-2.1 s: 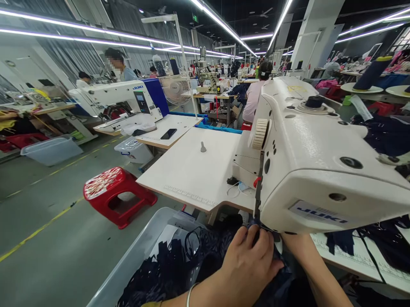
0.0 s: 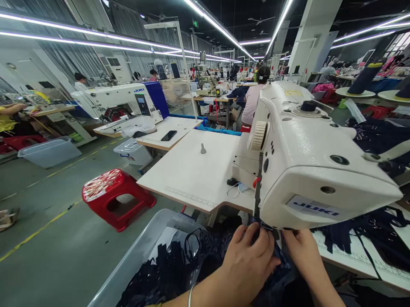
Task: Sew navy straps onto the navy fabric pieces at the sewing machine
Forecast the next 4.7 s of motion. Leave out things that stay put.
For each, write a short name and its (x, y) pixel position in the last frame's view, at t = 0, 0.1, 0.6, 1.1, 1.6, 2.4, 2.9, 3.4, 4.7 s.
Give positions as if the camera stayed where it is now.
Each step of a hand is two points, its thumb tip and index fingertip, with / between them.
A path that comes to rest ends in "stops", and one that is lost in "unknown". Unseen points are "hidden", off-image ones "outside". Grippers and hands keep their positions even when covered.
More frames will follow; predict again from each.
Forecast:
navy patterned bra piece with straps: (279, 269) (280, 269) (280, 279) (270, 275) (275, 275) (282, 257) (284, 255) (240, 245) (222, 243)
left hand: (280, 260)/(274, 234) (281, 261)/(276, 234) (281, 268)/(283, 255) (264, 251)/(274, 238) (266, 249)/(275, 235) (270, 247)/(273, 232) (288, 283)/(282, 241) (217, 225)/(232, 207) (261, 255)/(272, 242)
right hand: (281, 220)/(275, 217) (286, 232)/(280, 227) (293, 273)/(281, 261) (273, 235)/(276, 234) (280, 229)/(280, 227) (294, 232)/(293, 239) (348, 272)/(366, 291) (291, 239)/(289, 232) (282, 234)/(270, 223)

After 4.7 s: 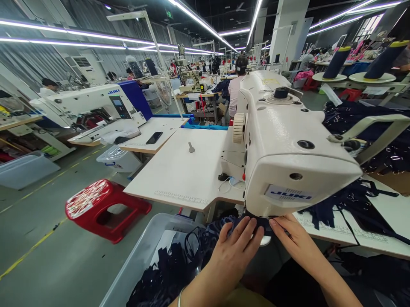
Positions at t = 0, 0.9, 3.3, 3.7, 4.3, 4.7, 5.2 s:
navy patterned bra piece with straps: (215, 240) (214, 240) (222, 251) (238, 257) (222, 254) (220, 252) (221, 249)
left hand: (253, 245)/(262, 231) (253, 242)/(261, 227) (168, 223)/(163, 227) (229, 226)/(229, 223) (265, 262)/(271, 256) (264, 259)/(270, 249) (263, 252)/(267, 251)
right hand: (271, 222)/(259, 213) (269, 217)/(265, 226) unknown

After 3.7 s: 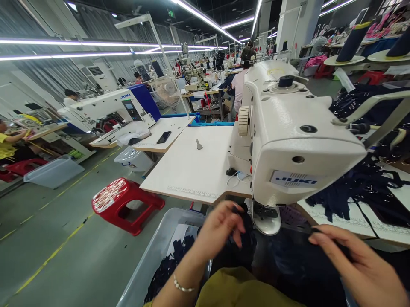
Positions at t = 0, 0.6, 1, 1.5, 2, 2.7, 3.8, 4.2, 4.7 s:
navy patterned bra piece with straps: (247, 243) (231, 240) (229, 238) (230, 236) (234, 235) (248, 239) (240, 240) (239, 239) (236, 238)
left hand: (237, 214)/(237, 212) (273, 248)/(279, 243) (272, 245)/(278, 237) (272, 240)/(276, 239) (282, 249)/(286, 245) (285, 256)/(287, 246) (283, 258)/(288, 254) (281, 256)/(283, 258) (284, 255)/(285, 251)
right hand: (319, 237)/(316, 230) (292, 245)/(281, 234) (290, 246)/(280, 235) (289, 250)/(279, 235) (303, 235)/(296, 228) (298, 241)/(287, 242) (292, 252)/(289, 255) (291, 248)/(286, 245) (290, 257)/(290, 257)

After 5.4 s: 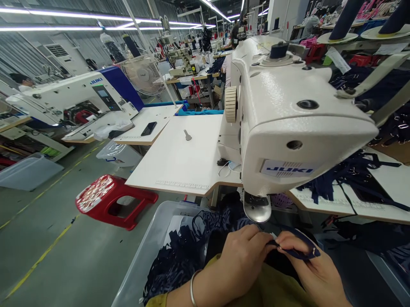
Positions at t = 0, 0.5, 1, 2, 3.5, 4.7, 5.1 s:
navy patterned bra piece with straps: (224, 230) (219, 230) (217, 224) (215, 221) (209, 227) (289, 233) (289, 233)
left hand: (274, 244)/(274, 239) (267, 233)/(264, 231) (259, 232)/(267, 219) (265, 219)/(264, 202) (267, 225)/(265, 204) unknown
right hand: (282, 246)/(281, 253) (272, 224)/(269, 225) (264, 202)/(264, 198) (263, 185)/(259, 188) (267, 186)/(261, 189) (399, 239)/(393, 238) outside

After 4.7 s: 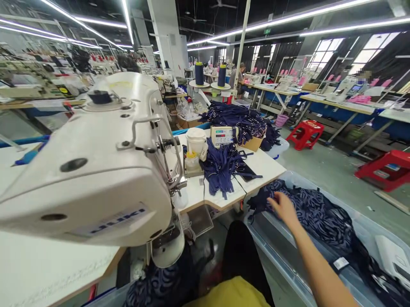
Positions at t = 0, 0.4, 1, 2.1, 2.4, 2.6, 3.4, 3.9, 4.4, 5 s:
navy patterned bra piece with straps: (285, 203) (281, 206) (279, 215) (249, 251) (242, 262) (235, 263) (195, 297) (184, 299) (190, 280) (189, 275)
right hand: (265, 200)/(265, 200) (287, 202)/(290, 207) (273, 213)/(279, 214) (235, 243)/(231, 239) (234, 263)/(230, 255) (240, 259)/(235, 249) (188, 275)/(182, 264) (178, 262)/(183, 264) (182, 232)/(188, 235) (180, 236)/(174, 232)

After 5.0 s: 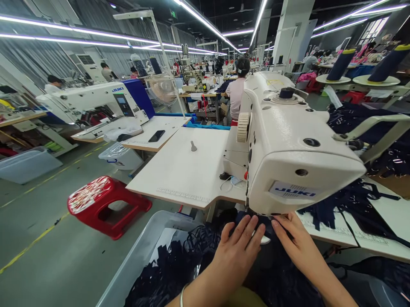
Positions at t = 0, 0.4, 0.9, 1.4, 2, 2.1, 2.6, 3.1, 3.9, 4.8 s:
navy patterned bra piece with straps: (274, 260) (274, 258) (275, 260) (276, 260) (273, 263) (274, 263) (274, 262) (274, 264) (278, 259) (246, 250)
left hand: (258, 245)/(265, 230) (257, 241)/(262, 226) (258, 244)/(263, 225) (266, 250)/(263, 224) (260, 244)/(263, 225) (260, 244)/(263, 225) (259, 242)/(262, 225) (259, 244)/(263, 225) (261, 239)/(261, 220) (208, 216)/(212, 210)
right hand: (273, 223)/(265, 215) (271, 219)/(262, 216) (270, 217)/(264, 222) (270, 218)/(264, 218) (270, 221)/(261, 214) (270, 220)/(260, 213) (269, 218)/(260, 216) (270, 219)/(263, 223) (280, 234)/(276, 237) (262, 223)/(263, 227)

